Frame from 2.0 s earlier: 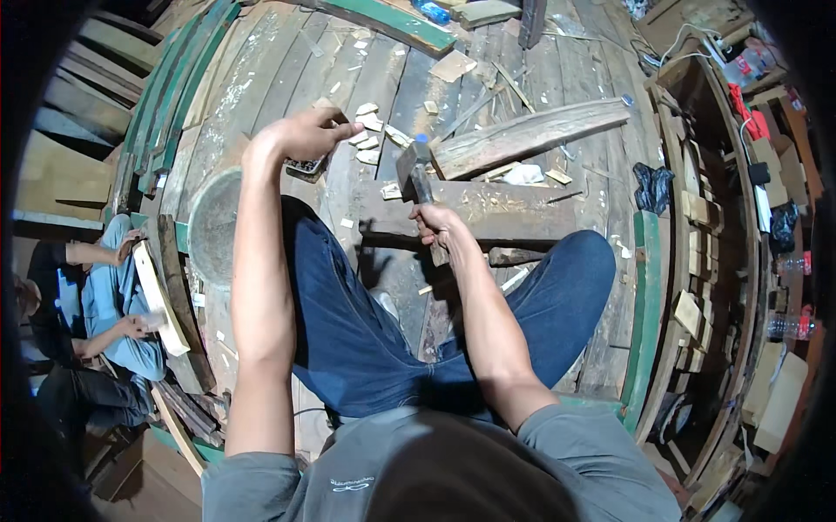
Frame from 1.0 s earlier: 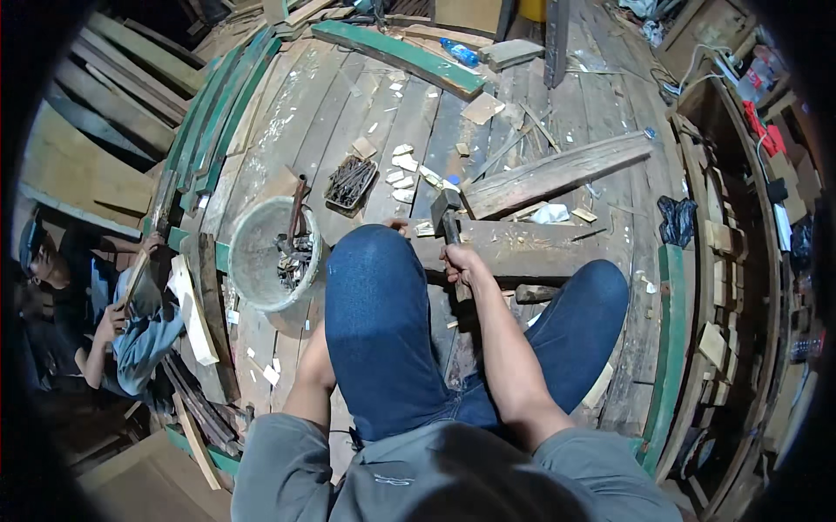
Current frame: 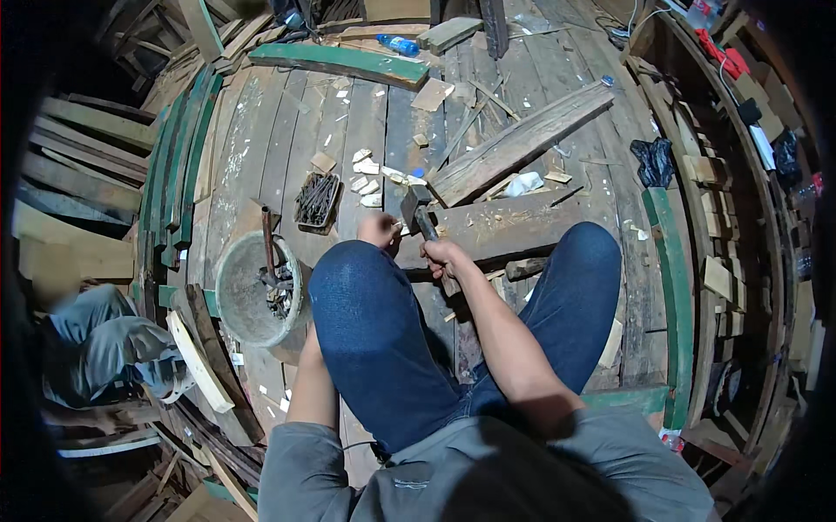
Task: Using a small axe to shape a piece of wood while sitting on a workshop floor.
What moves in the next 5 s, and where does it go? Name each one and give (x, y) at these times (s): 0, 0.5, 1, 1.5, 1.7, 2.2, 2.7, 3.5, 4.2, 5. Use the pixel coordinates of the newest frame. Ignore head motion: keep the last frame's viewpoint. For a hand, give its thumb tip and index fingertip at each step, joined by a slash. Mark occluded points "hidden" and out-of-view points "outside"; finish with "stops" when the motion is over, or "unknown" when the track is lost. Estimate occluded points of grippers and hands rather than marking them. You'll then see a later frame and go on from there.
small axe with dark handle: (426, 226) (427, 218) (431, 216) (440, 219) (440, 216) (435, 221) (434, 217) (425, 151) (430, 150) (423, 154)
left hand: (401, 225)/(395, 222) (403, 225)/(396, 223) (401, 225)/(392, 223) (403, 241)/(391, 225) (410, 244)/(401, 223) (406, 251)/(397, 239) (401, 240)/(400, 228) (247, 109)/(241, 117) (315, 129)/(300, 136) (317, 132)/(304, 141)
right hand: (422, 250)/(428, 251) (423, 242)/(427, 245) (429, 241)/(431, 246) (428, 245)/(429, 252) (436, 237)/(438, 244) (436, 245)/(441, 251) (437, 246)/(445, 254) (404, 198)/(413, 208) (418, 199)/(432, 216) (414, 205)/(427, 219)

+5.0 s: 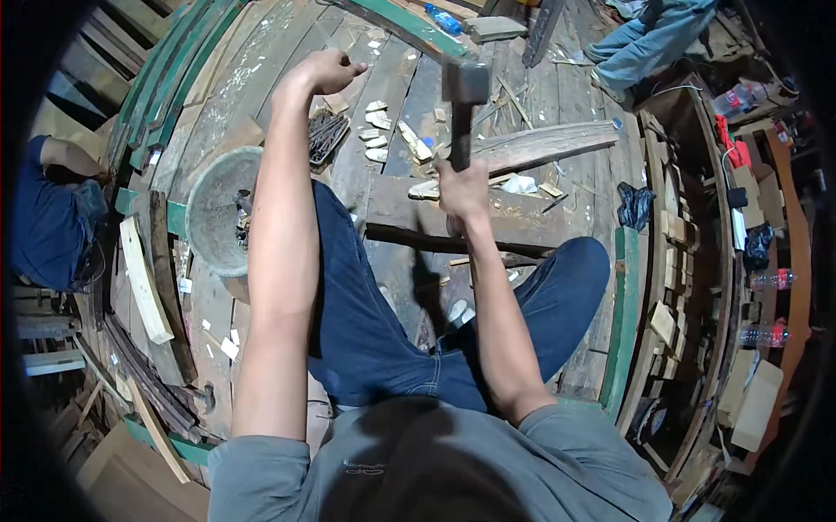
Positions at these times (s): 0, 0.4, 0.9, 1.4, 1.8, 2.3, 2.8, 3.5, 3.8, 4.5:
small axe with dark handle: (461, 124) (423, 204) (484, 131) (439, 203) (489, 144) (438, 206) (435, 208) (444, 217) (442, 218) (471, 208)
left hand: (366, 66)/(343, 70) (367, 66)/(342, 70) (381, 67)/(358, 69) (385, 68)/(362, 70) (384, 73)/(360, 75) (400, 72)/(376, 71) (401, 77)/(374, 76) (413, 88)/(389, 84) (416, 93)/(395, 87) (430, 95)/(407, 89)
right hand: (436, 167)/(443, 185) (420, 229)/(423, 238) (449, 163)/(448, 185) (425, 223)/(424, 229) (447, 169)/(445, 189) (422, 224)/(425, 236) (427, 219)/(427, 229) (422, 222)/(437, 232) (420, 226)/(425, 232) (456, 217)/(456, 231)

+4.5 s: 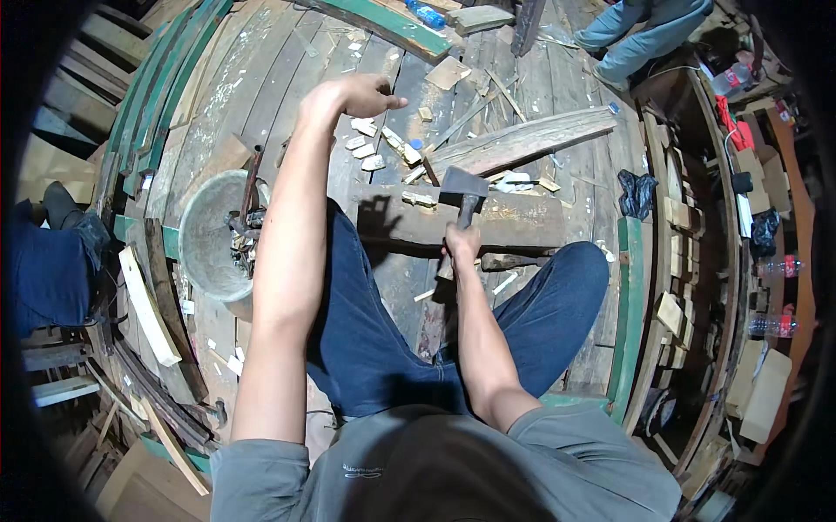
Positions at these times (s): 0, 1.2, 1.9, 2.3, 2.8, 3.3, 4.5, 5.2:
small pale wood piece: (419, 198) (408, 199) (462, 137) (443, 133) (441, 119) (466, 122) (424, 138) (433, 137)
left hand: (407, 102)/(385, 96) (398, 110)/(377, 106) (462, 124)/(450, 116) (478, 130)/(456, 129) (463, 120)/(446, 104) (458, 136)/(454, 87) (426, 137)/(413, 127) (429, 136)/(432, 113)
right hand: (450, 222)/(450, 236) (410, 207)/(417, 193) (490, 139)/(491, 132) (481, 132)/(465, 138) (471, 121)/(462, 139) (478, 129)/(476, 135) (449, 135)/(446, 138) (454, 114)/(438, 126)

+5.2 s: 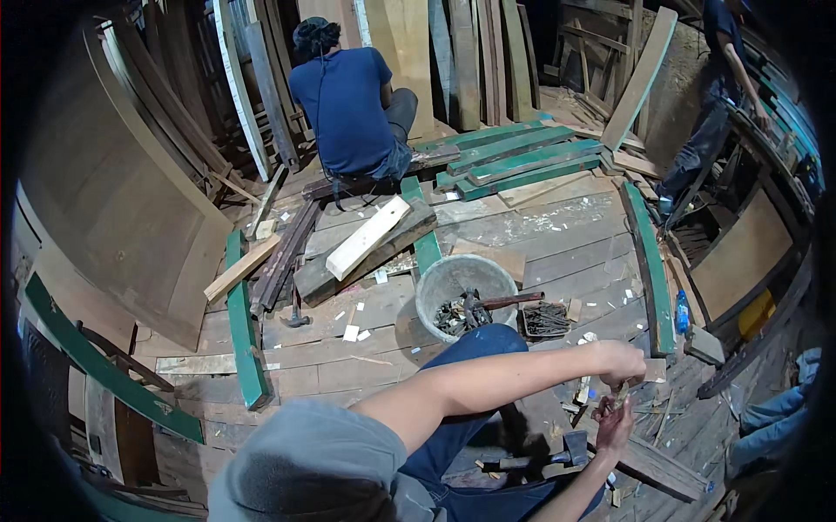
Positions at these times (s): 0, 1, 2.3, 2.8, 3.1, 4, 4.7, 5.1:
small pale wood piece: (618, 394) (635, 424) (642, 433) (633, 431) (632, 409) (619, 399) (630, 401) (628, 417)
left hand: (611, 393)/(625, 383) (627, 410)/(621, 396) (634, 431)/(629, 414) (625, 428)/(624, 414) (627, 404)/(620, 395) (617, 394)/(625, 383) (624, 402)/(645, 389) (623, 417)/(634, 409)
right hand: (632, 395)/(618, 393) (637, 422)/(636, 414) (644, 436)/(635, 432) (638, 437)/(630, 433) (631, 425)/(621, 425) (614, 417)/(613, 415) (611, 412)/(617, 413) (614, 427)/(623, 426)

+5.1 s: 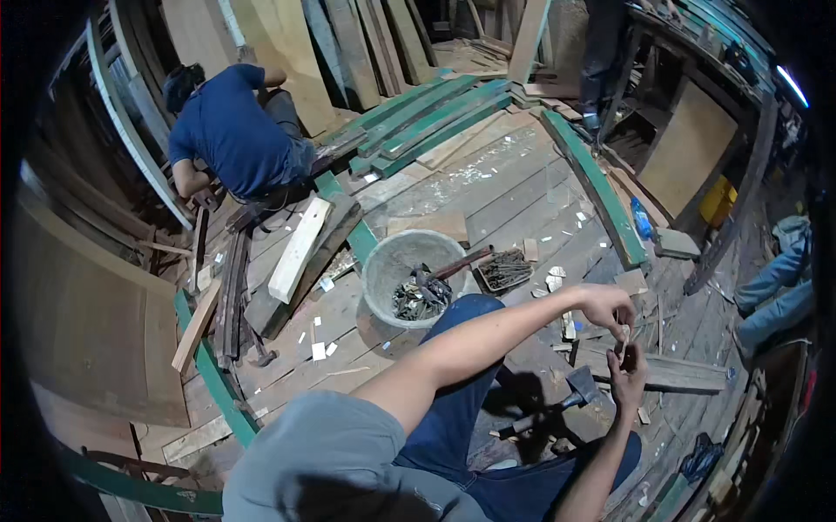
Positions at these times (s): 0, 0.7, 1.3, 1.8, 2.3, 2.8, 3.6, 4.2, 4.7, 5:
small pale wood piece: (623, 339) (622, 329) (606, 318) (616, 329) (619, 327) (623, 335) (616, 317) (621, 319) (618, 324) (627, 319)
left hand: (618, 343)/(626, 330) (624, 332)/(614, 325) (604, 320)/(602, 307) (619, 326)/(610, 324) (626, 325)/(599, 329) (637, 324)/(609, 335) (618, 322)/(609, 310) (617, 330)/(613, 307) (613, 335)/(623, 312) (626, 320)/(630, 295)
right hand: (612, 354)/(621, 349) (625, 338)/(622, 346) (605, 325)/(593, 333) (612, 336)/(599, 341) (621, 338)/(605, 346) (620, 342)/(606, 348) (626, 342)/(619, 328) (621, 355)/(622, 356) (626, 331)/(615, 331) (631, 331)/(625, 327)

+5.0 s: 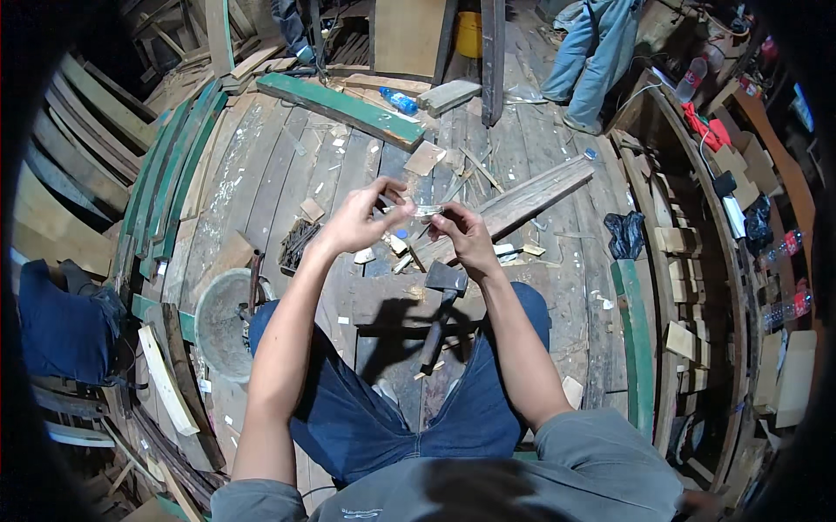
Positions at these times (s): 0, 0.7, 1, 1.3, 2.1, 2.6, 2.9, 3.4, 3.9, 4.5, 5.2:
small pale wood piece: (421, 210) (405, 219) (404, 217) (403, 221) (412, 220) (411, 213) (415, 212) (412, 213) (413, 210) (415, 210) (419, 218)
left hand: (415, 215)/(404, 187) (408, 226)/(399, 227) (408, 229)/(399, 225) (407, 227)/(402, 221) (404, 227)/(405, 207) (399, 217)/(396, 210) (400, 217)/(399, 210) (404, 223)/(399, 216) (406, 223)/(399, 212) (418, 216)/(408, 208) (418, 226)/(411, 213)
right hand: (435, 216)/(429, 216) (425, 225)/(419, 223) (423, 226)/(418, 221) (418, 229)/(416, 220) (429, 214)/(423, 224) (426, 215)/(423, 222) (428, 214)/(425, 215) (427, 217)/(426, 212) (431, 218)/(427, 216) stops

